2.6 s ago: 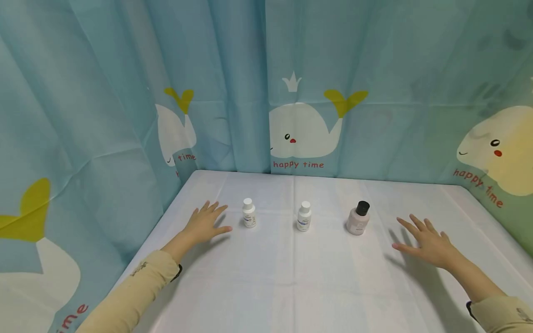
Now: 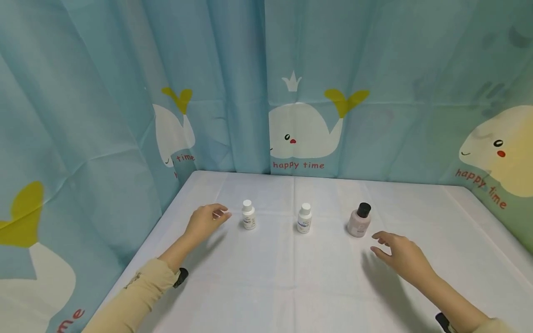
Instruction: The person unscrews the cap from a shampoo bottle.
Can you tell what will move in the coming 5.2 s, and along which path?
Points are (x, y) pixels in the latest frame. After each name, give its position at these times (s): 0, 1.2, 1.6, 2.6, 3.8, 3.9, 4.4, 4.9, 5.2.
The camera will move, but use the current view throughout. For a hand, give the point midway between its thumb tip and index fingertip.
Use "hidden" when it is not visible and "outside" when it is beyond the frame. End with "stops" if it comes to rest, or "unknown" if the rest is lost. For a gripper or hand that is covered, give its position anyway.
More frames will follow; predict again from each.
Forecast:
left hand: (228, 213) (239, 206) (241, 200) (245, 198) (253, 200) (253, 200) stops
right hand: (374, 246) (314, 247) (289, 244) (262, 223) (251, 212) (249, 212) (249, 215) stops

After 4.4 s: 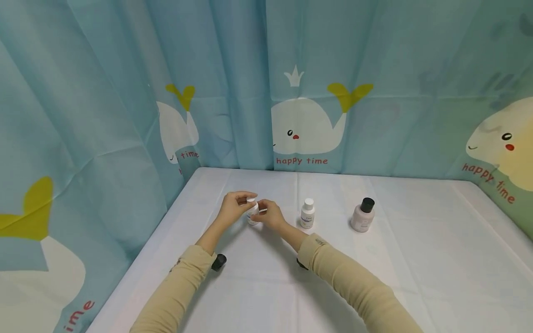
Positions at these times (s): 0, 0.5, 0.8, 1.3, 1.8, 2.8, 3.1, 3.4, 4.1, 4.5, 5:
small white bottle: (253, 214) (254, 215) (254, 216) (257, 221) (266, 224) (292, 238) (296, 246) (303, 243) (304, 231) (303, 224) (306, 222)
white screw cap: (252, 199) (253, 200) (253, 201) (257, 208) (266, 211) (291, 220) (294, 226) (300, 221) (300, 209) (299, 202) (302, 198)
left hand: (256, 200) (257, 200) (258, 200) (261, 206) (271, 210) (294, 221) (295, 227) (302, 220) (303, 210) (303, 206) (306, 195)
right hand: (252, 211) (254, 212) (253, 213) (256, 219) (266, 222) (289, 234) (293, 239) (298, 237) (300, 225) (299, 219) (302, 217)

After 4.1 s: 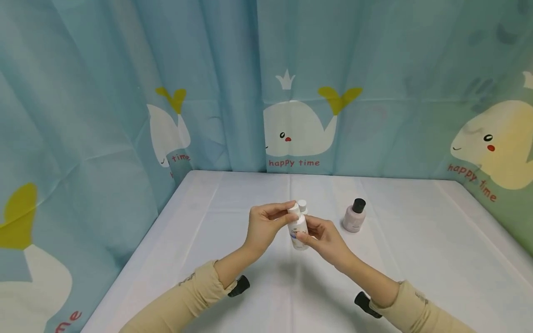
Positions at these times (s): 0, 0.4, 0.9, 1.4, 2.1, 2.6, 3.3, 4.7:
white screw cap: (293, 210) (293, 203) (295, 199) (296, 208) (297, 204) (293, 205) (293, 213) (298, 209)
left hand: (296, 211) (296, 208) (299, 196) (300, 206) (301, 207) (303, 200) (293, 211) (295, 204)

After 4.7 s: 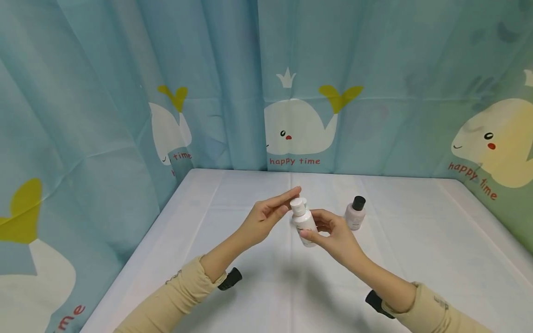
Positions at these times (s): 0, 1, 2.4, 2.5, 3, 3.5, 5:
left hand: (295, 200) (299, 210) (302, 212) (305, 206) (304, 212) (302, 214) (299, 212)

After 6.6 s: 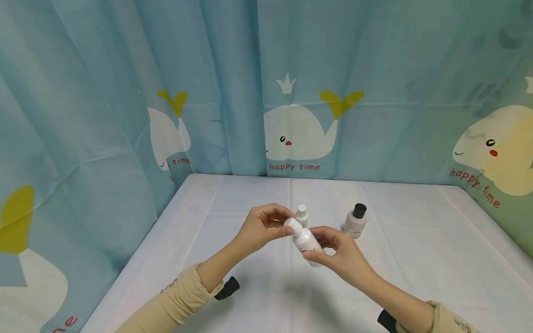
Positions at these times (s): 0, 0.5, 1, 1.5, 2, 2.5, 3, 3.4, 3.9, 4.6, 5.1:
small white bottle: (308, 245) (308, 246) (309, 247) (309, 245) (305, 242) (300, 241) (294, 240) (285, 238) (276, 233) (262, 225) (258, 223)
white screw cap: (292, 226) (293, 225) (294, 226) (293, 225) (286, 224) (276, 223) (265, 225) (258, 231) (252, 243) (251, 257) (252, 265)
left hand: (295, 224) (294, 215) (295, 226) (292, 226) (289, 226) (281, 224) (269, 228) (263, 235) (255, 245) (254, 262) (255, 269)
right hand: (302, 245) (302, 246) (303, 246) (304, 245) (303, 241) (296, 239) (289, 239) (281, 239) (272, 235) (259, 225) (256, 221)

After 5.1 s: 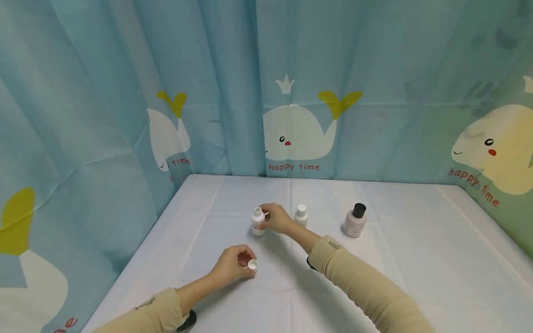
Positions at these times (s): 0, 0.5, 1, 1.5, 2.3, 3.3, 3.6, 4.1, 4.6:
left hand: (255, 269) (254, 270) (254, 271) (254, 272) (254, 256) (253, 236) (255, 233) (263, 229) (278, 218)
right hand: (256, 221) (255, 220) (255, 222) (255, 221) (266, 227) (286, 242) (294, 243) (312, 248) (322, 244)

